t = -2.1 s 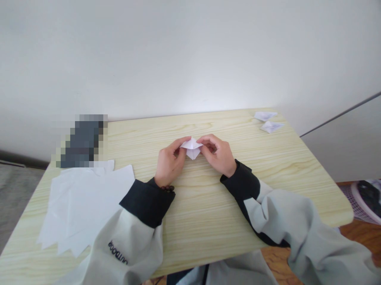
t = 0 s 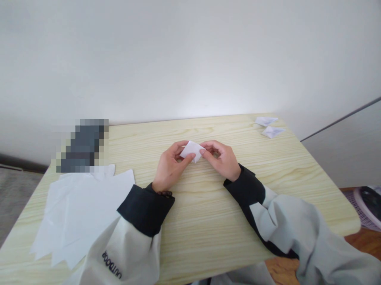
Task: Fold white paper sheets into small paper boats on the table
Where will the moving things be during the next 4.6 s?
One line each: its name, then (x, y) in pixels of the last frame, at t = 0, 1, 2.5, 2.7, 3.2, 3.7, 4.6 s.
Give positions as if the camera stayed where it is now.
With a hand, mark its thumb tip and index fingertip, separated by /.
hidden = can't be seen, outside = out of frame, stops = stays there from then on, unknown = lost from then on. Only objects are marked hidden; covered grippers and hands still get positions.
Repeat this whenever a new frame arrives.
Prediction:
folded white paper: (192, 151) (193, 151) (199, 159) stops
left hand: (196, 154)/(191, 143) (200, 158)/(197, 154) (204, 166)/(200, 162) (204, 164)/(199, 161) (202, 161)/(198, 156) (201, 160)/(197, 155) (198, 166)/(197, 158)

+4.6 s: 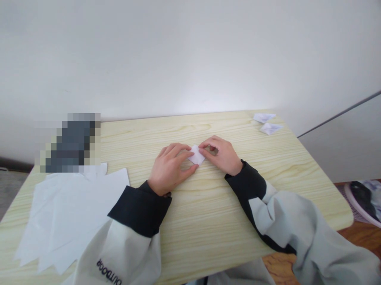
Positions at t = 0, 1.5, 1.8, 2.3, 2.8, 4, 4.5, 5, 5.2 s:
left hand: (195, 164)/(194, 155) (189, 153)/(188, 155) (187, 153)/(188, 151) (187, 154)/(192, 148) (187, 154)/(193, 149) (192, 152)/(191, 149) (192, 149)/(191, 151) (192, 150)/(189, 148) (192, 150)/(188, 147)
right hand: (201, 151)/(199, 150) (200, 150)/(200, 153) (199, 150)/(203, 153) (199, 152)/(202, 153) (200, 150)/(201, 151) (198, 151)/(198, 153) (200, 152)/(200, 157) (201, 150)/(203, 157) (202, 146)/(204, 156)

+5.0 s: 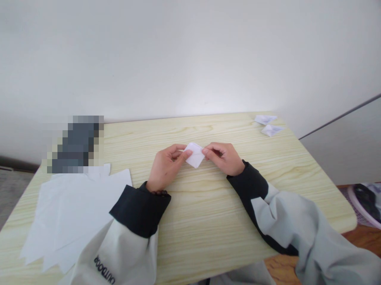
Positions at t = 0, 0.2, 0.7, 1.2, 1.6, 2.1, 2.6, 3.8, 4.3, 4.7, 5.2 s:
folded white paper: (194, 154) (195, 150) (193, 156) (193, 159) (193, 162) (197, 160) (201, 163) (200, 159) (198, 157) (195, 158) (193, 151)
left hand: (194, 151)/(191, 149) (194, 151)/(190, 148) (194, 153)/(193, 152) (195, 155)/(193, 153) (194, 154)/(193, 156) (196, 155)/(196, 152) (198, 158)/(199, 161) (197, 156)/(196, 156) (193, 153)/(190, 150) (193, 152)/(188, 145) (193, 156)/(188, 149)
right hand: (203, 151)/(204, 158) (204, 148)/(206, 157) (202, 154)/(202, 160) (202, 156)/(203, 162) (201, 160)/(202, 164) (204, 157)/(203, 161) (203, 156)/(204, 160) (204, 151)/(204, 157) (204, 153)/(199, 146) (203, 154)/(202, 151) (202, 154)/(203, 151)

